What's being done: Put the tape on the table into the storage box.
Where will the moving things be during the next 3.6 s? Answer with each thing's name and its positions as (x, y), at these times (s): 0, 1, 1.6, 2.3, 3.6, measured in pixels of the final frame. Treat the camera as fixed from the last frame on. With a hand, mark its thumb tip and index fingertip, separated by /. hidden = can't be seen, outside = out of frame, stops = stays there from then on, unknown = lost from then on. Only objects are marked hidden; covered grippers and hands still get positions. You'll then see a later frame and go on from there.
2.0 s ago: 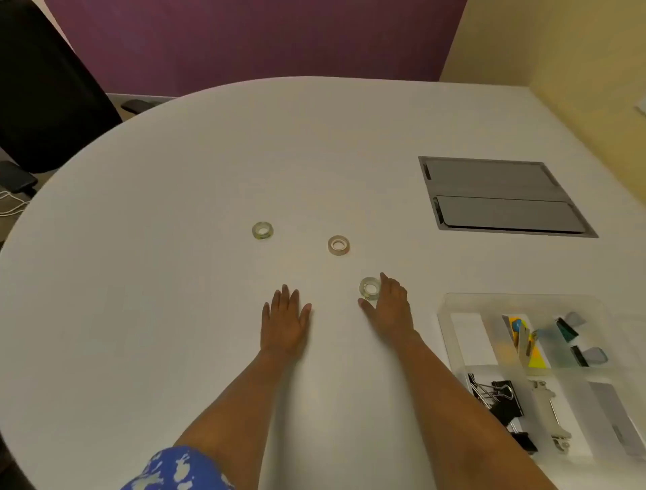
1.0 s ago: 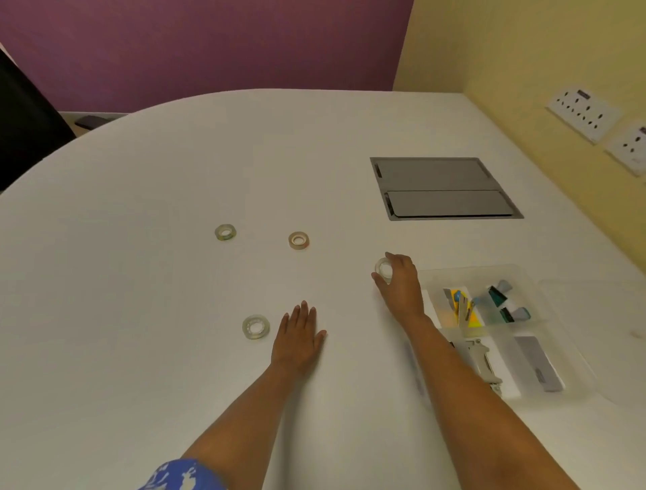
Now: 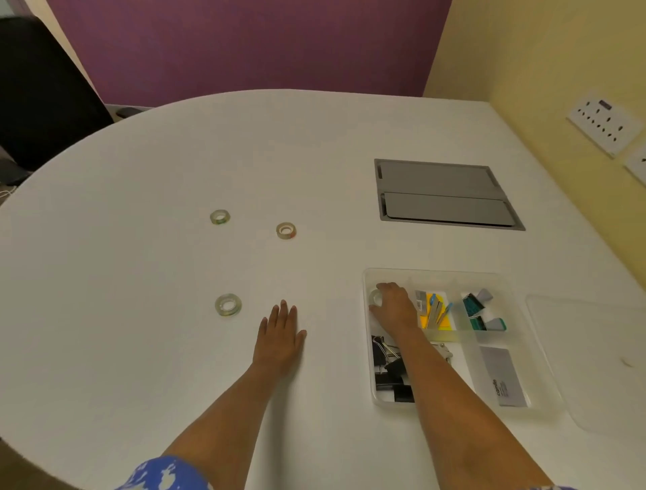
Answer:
orange-tinted tape roll: (287, 230) (287, 230) (287, 230) (293, 228) (388, 294)
left hand: (300, 327)/(290, 303) (303, 320)/(293, 295) (303, 286)/(294, 264) (302, 273)/(292, 251) (301, 317)/(289, 292)
right hand: (372, 304)/(380, 284) (375, 282)/(379, 268) (304, 246)/(311, 232) (290, 234)/(294, 218) (388, 302)/(388, 282)

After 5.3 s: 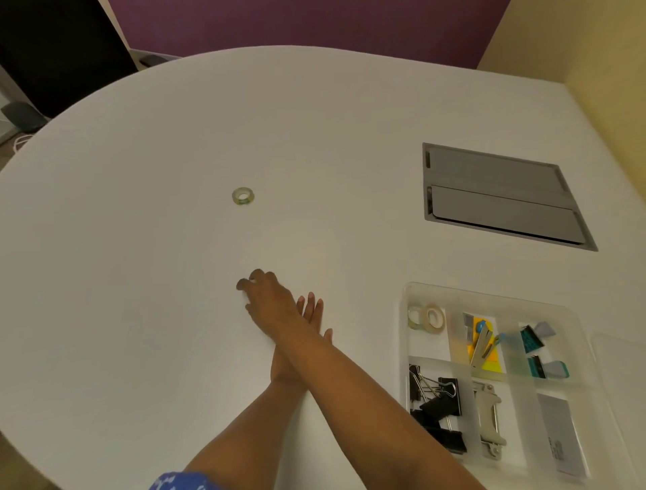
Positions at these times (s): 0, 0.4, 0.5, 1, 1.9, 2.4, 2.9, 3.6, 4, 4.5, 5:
clear tape roll: (248, 291) (327, 278) (359, 281) (420, 313) (417, 333) (421, 337) (425, 340) stops
greenish clear tape roll: (243, 196) (243, 196) (243, 196) (243, 196) (243, 196) (243, 196) (243, 196) (242, 194) (241, 194) (252, 202) (327, 246)
right hand: (255, 299)/(244, 277) (325, 289)/(325, 263) (353, 291)/(354, 267) (417, 326)/(425, 302) (421, 329)/(420, 310) (365, 275)/(368, 255) (273, 239)/(279, 221) (235, 207)/(254, 186) (236, 200)/(249, 182) (244, 209)/(263, 190) (321, 256)/(341, 233)

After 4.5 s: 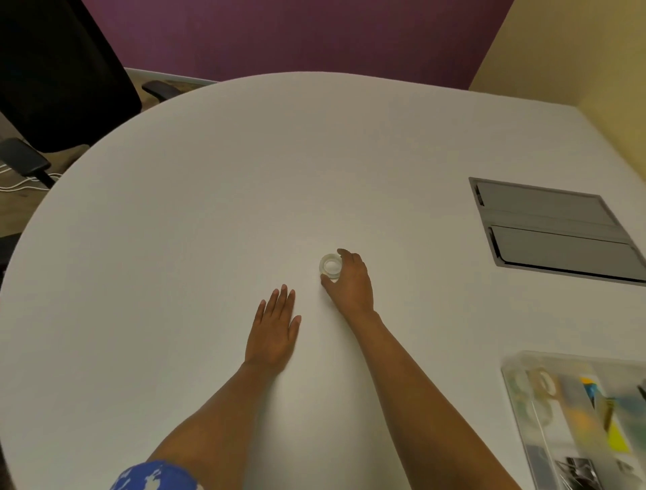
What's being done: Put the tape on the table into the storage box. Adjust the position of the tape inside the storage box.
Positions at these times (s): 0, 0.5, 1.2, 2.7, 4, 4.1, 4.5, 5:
greenish clear tape roll: (331, 266) (433, 319) (566, 394) (536, 397) (540, 415) stops
left hand: (294, 315)/(288, 287) (367, 379)/(353, 347) (490, 427)/(469, 388) (533, 386)/(520, 371) (539, 402)/(528, 386) (537, 403)/(525, 388) (529, 401)/(515, 394) (531, 400)/(522, 389)
right hand: (324, 275)/(340, 250) (430, 332)/(445, 303) (568, 411)/(563, 371) (548, 381)/(542, 371) (560, 415)/(546, 395) (561, 408)/(547, 393) (573, 400)/(555, 387) (568, 404)/(554, 393)

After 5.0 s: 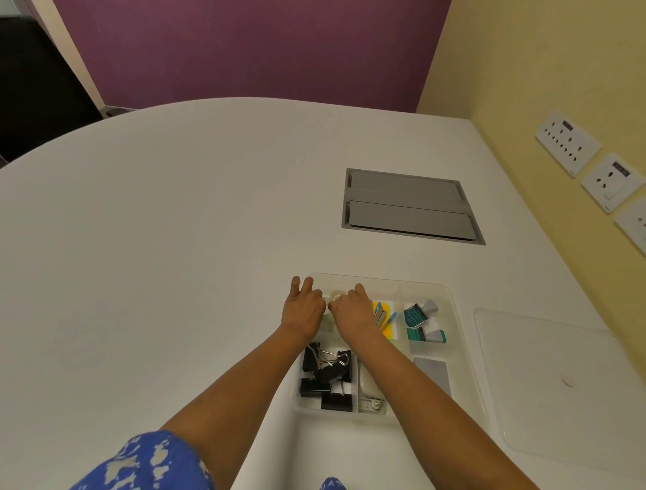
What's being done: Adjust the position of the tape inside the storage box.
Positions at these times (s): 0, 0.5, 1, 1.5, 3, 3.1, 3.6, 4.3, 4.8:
left hand: (316, 310)/(316, 306) (317, 309)/(322, 300) (318, 311)/(320, 292) (323, 306)/(323, 291) (326, 317)/(321, 311) (326, 318)/(320, 311) (325, 318)/(320, 307) (328, 305)/(329, 302) (332, 308)/(332, 302)
right hand: (342, 311)/(339, 307) (347, 295)/(329, 287) (341, 299)/(329, 292) (335, 307)/(331, 291) (335, 328)/(329, 317) (334, 327)/(329, 316) (330, 327)/(330, 315) (376, 289)/(370, 285) (365, 291)/(360, 287)

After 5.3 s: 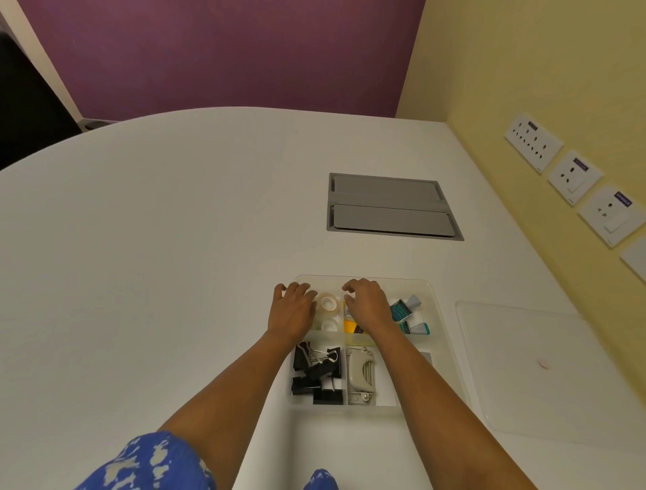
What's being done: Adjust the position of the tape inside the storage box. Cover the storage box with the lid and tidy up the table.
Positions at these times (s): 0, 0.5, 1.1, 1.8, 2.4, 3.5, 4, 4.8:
clear plastic lid with red dot: (543, 366) (543, 366) (543, 366) (537, 371) (534, 371) (476, 237) (398, 272) (369, 340)
left hand: (313, 299)/(313, 289) (306, 315)/(307, 308) (348, 320)/(349, 310) (490, 320)/(478, 301) (473, 307)/(464, 313) (374, 201)/(389, 188) (319, 275)/(322, 248) (290, 286)/(281, 303)
right hand: (348, 294)/(346, 286) (352, 314)/(350, 305) (401, 329)/(399, 317) (574, 345)/(583, 330) (585, 341)/(597, 332) (581, 241)/(576, 258) (469, 271)/(472, 272) (443, 298)/(446, 307)

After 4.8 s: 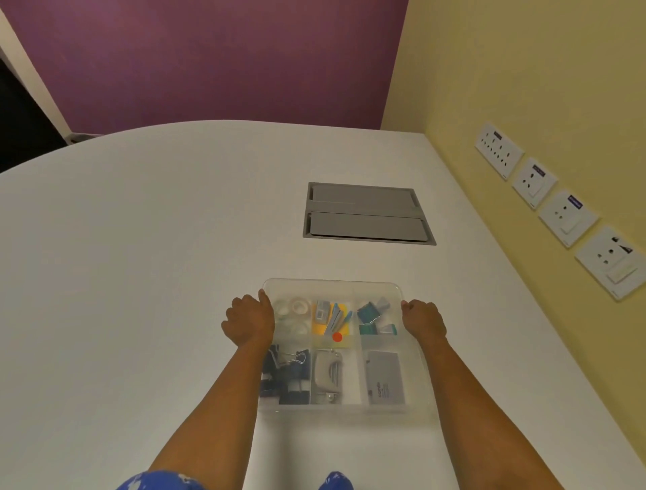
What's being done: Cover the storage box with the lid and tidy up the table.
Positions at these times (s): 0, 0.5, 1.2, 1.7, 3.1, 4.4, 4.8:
left hand: (258, 290)/(251, 307) (264, 282)/(263, 290) stops
right hand: (407, 299)/(412, 307) (403, 285)/(401, 297) (400, 281)/(397, 293) (400, 282)/(401, 287) (366, 297)/(371, 279) (379, 341)/(383, 319) (388, 339)/(394, 320)

